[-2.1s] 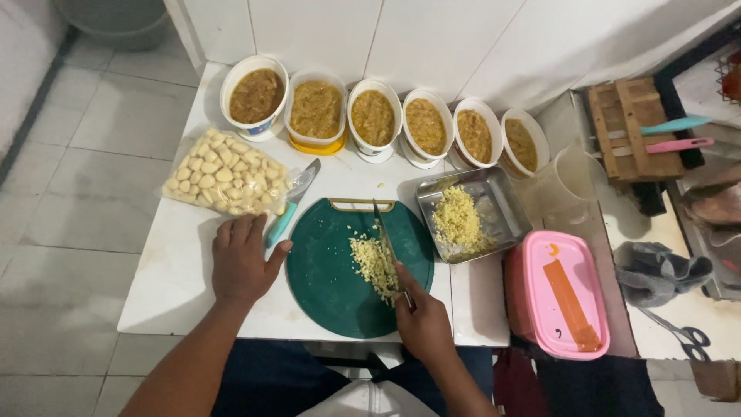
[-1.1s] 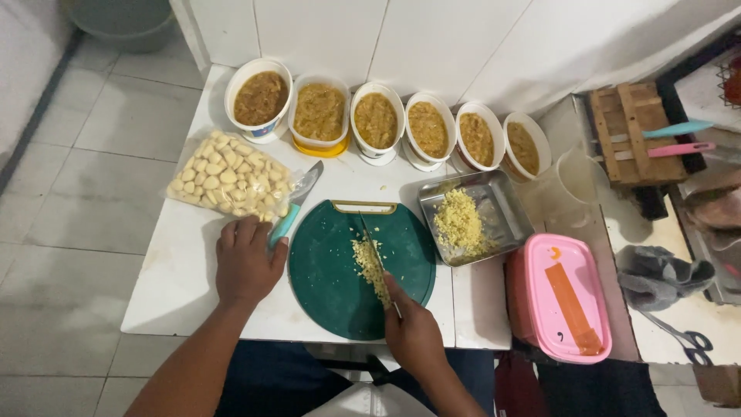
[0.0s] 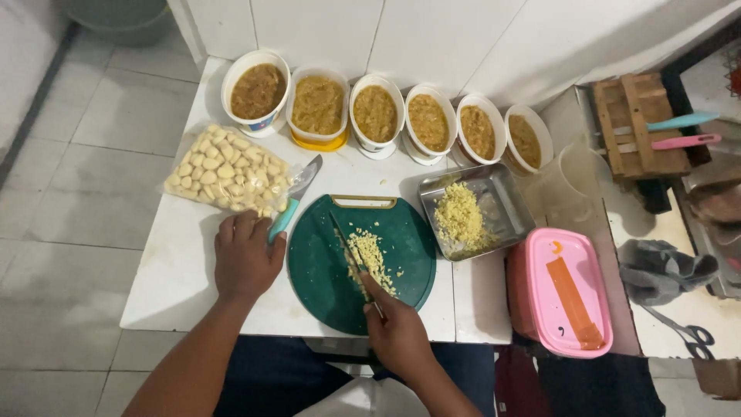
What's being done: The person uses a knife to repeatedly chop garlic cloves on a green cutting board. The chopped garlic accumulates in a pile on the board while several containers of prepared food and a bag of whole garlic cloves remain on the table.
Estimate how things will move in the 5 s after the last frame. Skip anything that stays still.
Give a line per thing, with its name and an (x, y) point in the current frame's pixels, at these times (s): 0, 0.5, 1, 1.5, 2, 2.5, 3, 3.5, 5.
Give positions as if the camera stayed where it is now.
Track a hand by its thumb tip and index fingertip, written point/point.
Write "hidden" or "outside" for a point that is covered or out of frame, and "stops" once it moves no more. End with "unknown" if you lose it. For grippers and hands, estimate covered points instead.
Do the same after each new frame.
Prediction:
large knife with red handle: (358, 270) (375, 262) (383, 257) (398, 265) (375, 258) (365, 262) (364, 272) (371, 265) (378, 252)
right hand: (369, 308)/(366, 271) (383, 301)/(382, 267) (392, 296)/(391, 259) (404, 302)/(402, 264) (384, 297)/(382, 259) (375, 300)/(374, 264) (376, 308)/(371, 273) (382, 302)/(379, 266) (412, 284)/(392, 258)

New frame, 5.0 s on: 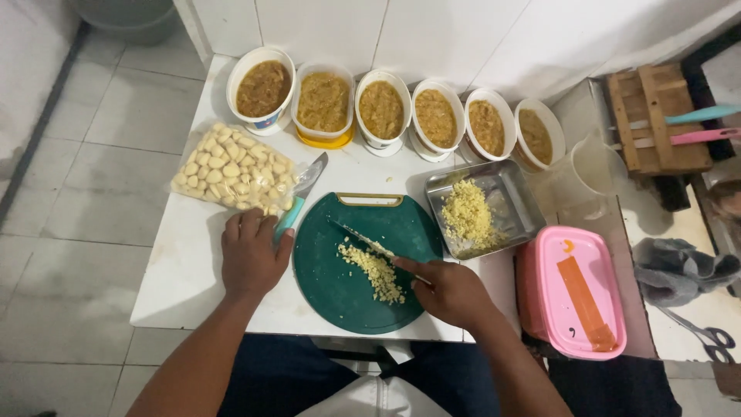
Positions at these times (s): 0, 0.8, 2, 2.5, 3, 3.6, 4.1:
large knife with red handle: (383, 251) (368, 279) (385, 258) (389, 258) (391, 256) stops
right hand: (417, 283)/(398, 257) (378, 316)/(375, 280) (391, 300)/(392, 264) (394, 298)/(394, 261) (395, 295)/(396, 258) stops

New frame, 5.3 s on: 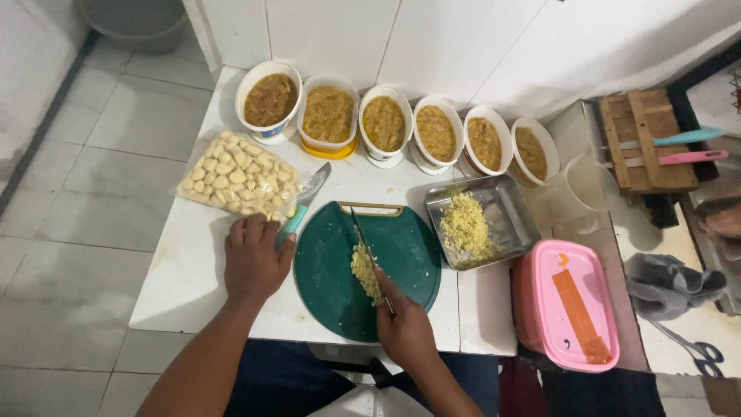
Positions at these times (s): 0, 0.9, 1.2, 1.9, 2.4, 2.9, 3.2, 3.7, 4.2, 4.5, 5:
large knife with red handle: (373, 264) (358, 278) (366, 266) (379, 252) (381, 252) (371, 263) (369, 259) (365, 261) (363, 266) (353, 269) (364, 255)
right hand: (383, 305)/(380, 268) (377, 312)/(366, 279) (384, 301)/(373, 267) (390, 290)/(385, 256) (394, 289)/(390, 256) (387, 305)/(379, 271) (384, 298)/(378, 262) (379, 300)/(372, 266) (376, 301)/(370, 268) (371, 306)/(361, 270) (381, 291)/(372, 259)

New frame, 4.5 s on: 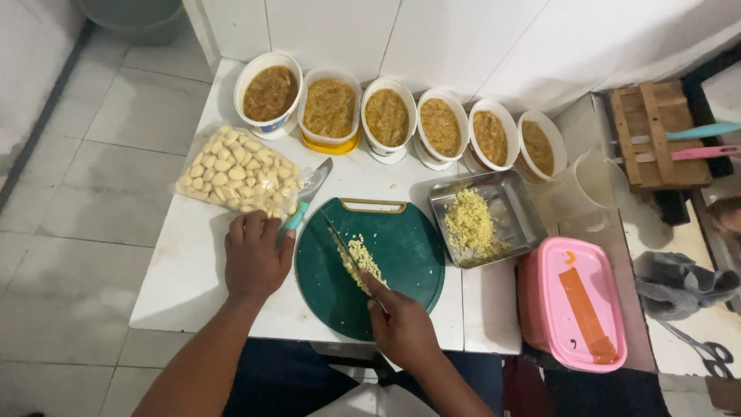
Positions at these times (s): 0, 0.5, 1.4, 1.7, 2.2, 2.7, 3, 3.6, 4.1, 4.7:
large knife with red handle: (355, 268) (366, 253) (394, 249) (382, 261) (386, 301) (432, 270) (409, 280) (370, 267) (377, 267) (381, 264)
small pile of chopped garlic: (361, 263) (361, 263) (361, 263) (386, 277) (377, 280) (377, 270) (379, 271) (360, 264) (375, 265) (375, 265)
right hand: (373, 305)/(364, 269) (384, 290)/(374, 258) (409, 266)/(403, 249) (409, 268)/(396, 260) (422, 310)/(410, 307) (448, 305)/(443, 285) (422, 315)/(421, 289) (375, 303)/(376, 273) (380, 310)/(380, 276) (387, 303)/(386, 273)

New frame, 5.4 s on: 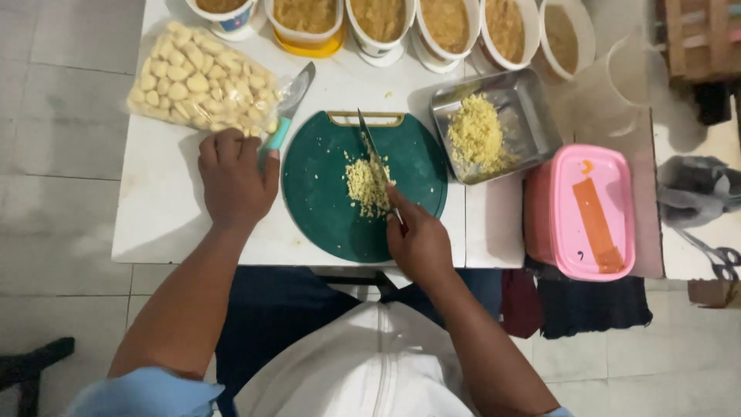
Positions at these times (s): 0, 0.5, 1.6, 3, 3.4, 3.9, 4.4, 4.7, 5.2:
large knife with red handle: (384, 177) (395, 186) (440, 199) (390, 195) (381, 200) (376, 203) (373, 202) (378, 198) (384, 194)
right hand: (392, 218)/(391, 188) (401, 230)/(401, 199) (446, 237)/(447, 208) (396, 236)/(396, 205) (389, 242)/(388, 211) (385, 244)/(383, 214) (384, 242)/(381, 211) (388, 238)/(385, 209) (392, 233)/(391, 202)

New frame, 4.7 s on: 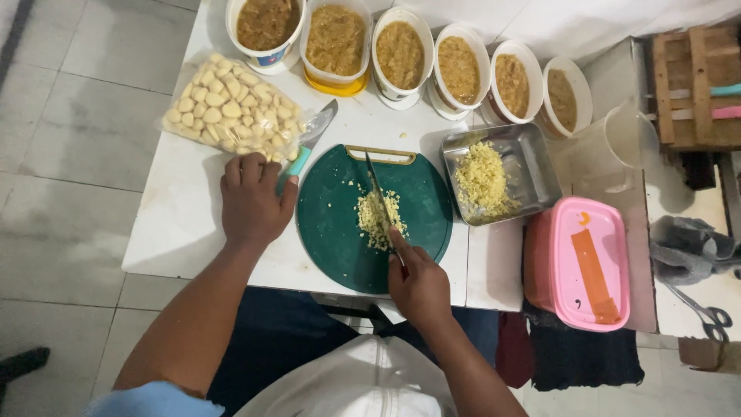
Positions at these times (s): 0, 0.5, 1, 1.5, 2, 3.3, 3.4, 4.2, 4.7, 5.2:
large knife with red handle: (388, 220) (394, 216) (403, 211) (407, 215) (415, 209) (397, 215) (396, 215) (384, 222) (382, 218) (367, 233)
right hand: (395, 260)/(394, 231) (400, 255)/(400, 224) (406, 255)/(409, 223) (410, 254)/(413, 225) (416, 251)/(421, 221) (401, 256)/(403, 227) (400, 258)/(402, 227) (390, 263)/(391, 232) (389, 263)/(388, 230) (378, 275)/(375, 242)

